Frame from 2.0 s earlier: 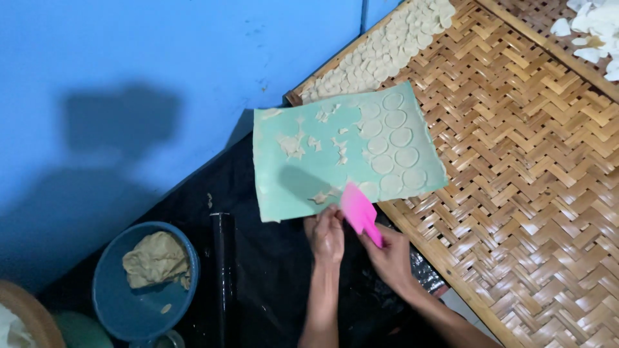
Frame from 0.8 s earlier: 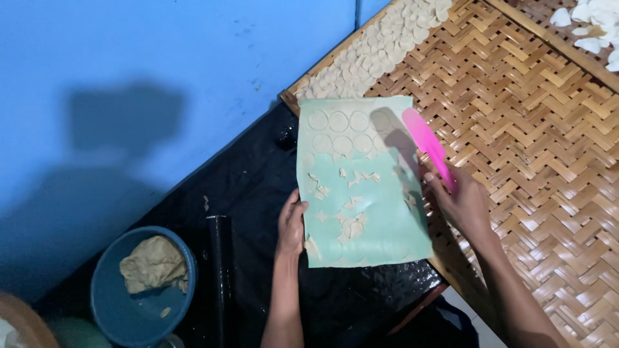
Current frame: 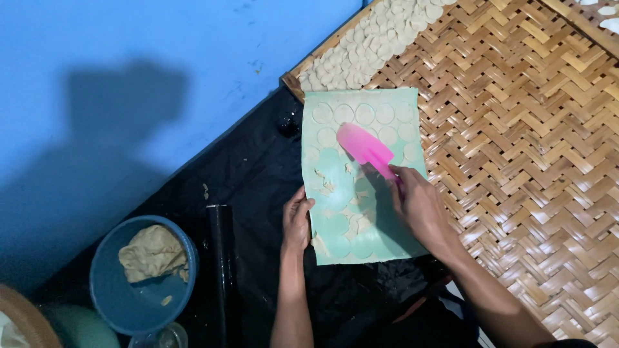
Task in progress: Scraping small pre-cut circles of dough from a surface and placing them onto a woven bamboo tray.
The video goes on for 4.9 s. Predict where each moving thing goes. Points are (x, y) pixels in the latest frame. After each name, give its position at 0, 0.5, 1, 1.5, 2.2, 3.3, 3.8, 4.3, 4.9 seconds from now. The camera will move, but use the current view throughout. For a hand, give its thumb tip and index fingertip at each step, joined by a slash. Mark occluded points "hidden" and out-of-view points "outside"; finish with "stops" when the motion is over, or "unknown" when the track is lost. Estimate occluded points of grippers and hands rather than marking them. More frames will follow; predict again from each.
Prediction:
pink plastic spatula: (368, 150) (365, 164) (366, 151) (356, 151) (448, 65) outside (402, 107) (369, 141) (359, 138)
mint green plastic sheet: (364, 177) (363, 178) (363, 179) (366, 179) (363, 180) (364, 183) stops
small dough circle: (327, 137) (327, 137) (327, 137) (328, 139) (430, 40) outside hidden hidden hidden
right hand: (394, 182)/(395, 168) (397, 193)/(394, 179) (392, 180)/(395, 169) (385, 180)/(382, 171) (458, 104)/(465, 94) (500, 30)/(503, 16) (431, 143)/(426, 128) (393, 176)/(393, 159) (383, 172)/(382, 154)

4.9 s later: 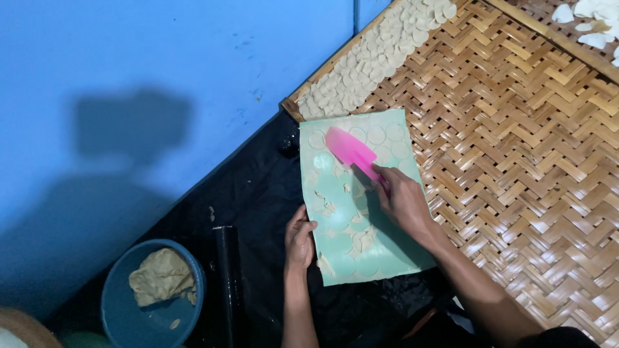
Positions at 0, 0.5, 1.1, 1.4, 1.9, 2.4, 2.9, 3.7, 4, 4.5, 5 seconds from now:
pink plastic spatula: (353, 152) (347, 154) (424, 78) (469, 17) outside outside outside (372, 157) (371, 158) (365, 156) (358, 155)
small dough circle: (317, 139) (318, 140) (406, 57) outside outside hidden hidden hidden hidden hidden hidden
right hand: (377, 183)/(376, 166) (368, 182)/(368, 168) (435, 113)/(438, 104) (474, 50)/(478, 44) (477, 6)/(477, 6) (485, 12)/outside (471, 24)/outside (399, 192)/(394, 172) (397, 196)/(393, 171) (394, 188)/(386, 168) (385, 186)/(379, 170)

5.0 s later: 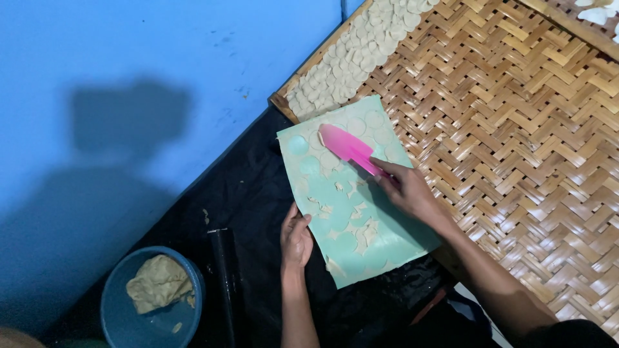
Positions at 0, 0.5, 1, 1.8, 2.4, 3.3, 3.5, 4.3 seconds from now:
pink plastic spatula: (349, 148) (349, 148) (352, 147) (350, 151) (344, 154) (347, 148) (365, 124) outside
small dough circle: (317, 140) (317, 140) (317, 140) (317, 140) (315, 142) (317, 130) (337, 105) outside
right hand: (378, 178)/(372, 162) (376, 178)/(371, 160) (377, 177)/(372, 160) (380, 178)/(374, 163) (376, 178)/(368, 166) (379, 176)/(369, 164) (394, 160)/(386, 148) outside

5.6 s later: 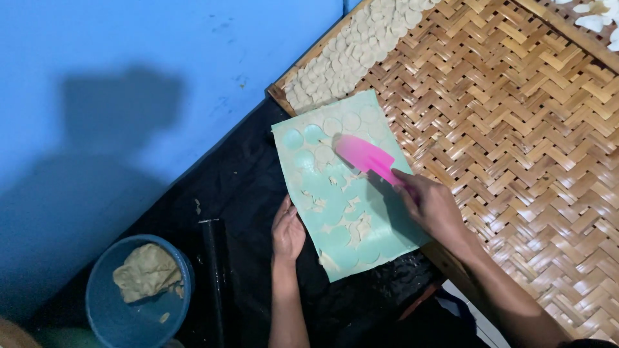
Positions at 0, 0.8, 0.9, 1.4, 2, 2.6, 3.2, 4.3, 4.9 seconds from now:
pink plastic spatula: (368, 158) (363, 159) (364, 158) (357, 162) (356, 161) (350, 167) (466, 12) outside (373, 149)
small dough circle: (325, 155) (325, 155) (325, 155) (325, 155) (325, 149) (317, 161) outside hidden hidden
right hand: (402, 186)/(396, 173) (393, 190)/(390, 173) (394, 189)/(391, 172) (390, 186)/(384, 173) (390, 192)/(385, 179) (391, 198)/(383, 187) (472, 48)/(476, 41) (496, 17)/outside (406, 183)/(399, 167)

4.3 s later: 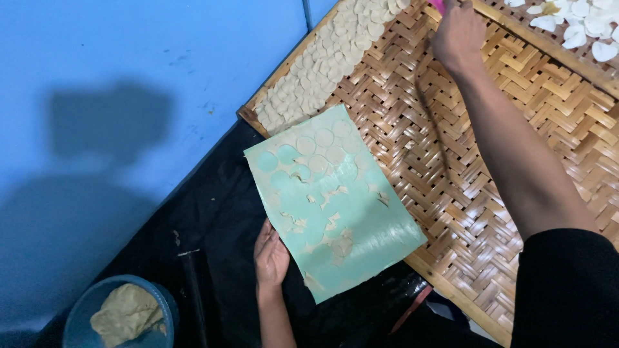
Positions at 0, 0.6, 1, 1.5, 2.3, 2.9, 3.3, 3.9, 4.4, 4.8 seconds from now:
pink plastic spatula: (438, 6) (349, 164) (357, 168) (355, 172) (350, 168) (401, 92) (430, 2) outside (434, 2) (372, 131)
small dough circle: (318, 163) (318, 163) (318, 163) (318, 163) (320, 156) (374, 74) outside hidden hidden hidden
right hand: (451, 30)/outside (384, 194)/(376, 178) (388, 198)/(384, 184) (387, 197)/(381, 183) (383, 204)/(376, 189) (419, 129)/(422, 118) (437, 33)/(442, 25) (442, 21)/outside (442, 40)/(445, 3) (404, 164)/(400, 148)

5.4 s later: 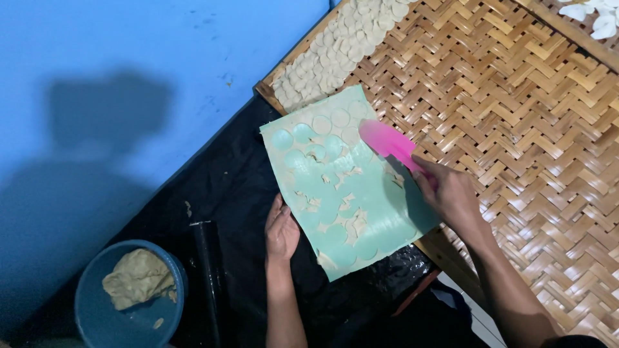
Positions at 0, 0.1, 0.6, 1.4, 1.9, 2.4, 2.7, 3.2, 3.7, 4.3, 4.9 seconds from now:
pink plastic spatula: (391, 144) (387, 145) (381, 147) (375, 143) (351, 169) (328, 193) (329, 193) (342, 171) (454, 31) outside outside
small dough circle: (351, 135) (351, 135) (351, 134) (346, 129) (321, 162) (296, 191) (296, 191) (308, 163) (432, 8) outside hidden
left hand: (287, 210)/(290, 188) (287, 210)/(290, 188) (287, 211)/(290, 188) (289, 211)/(291, 186) (288, 207)/(270, 179) (301, 205)/(301, 199) (303, 205)/(301, 197) (305, 205)/(307, 199) (310, 210)/(307, 206) (308, 209)/(308, 208) (305, 207)/(291, 185)
right hand: (419, 175)/(416, 161) (418, 174)/(415, 159) (410, 179)/(407, 164) (406, 177)/(399, 162) (395, 199)/(384, 185) (373, 217)/(362, 204) (374, 216)/(363, 204) (381, 203)/(372, 188) (465, 75)/(470, 57) (471, 5)/outside (481, 25)/outside

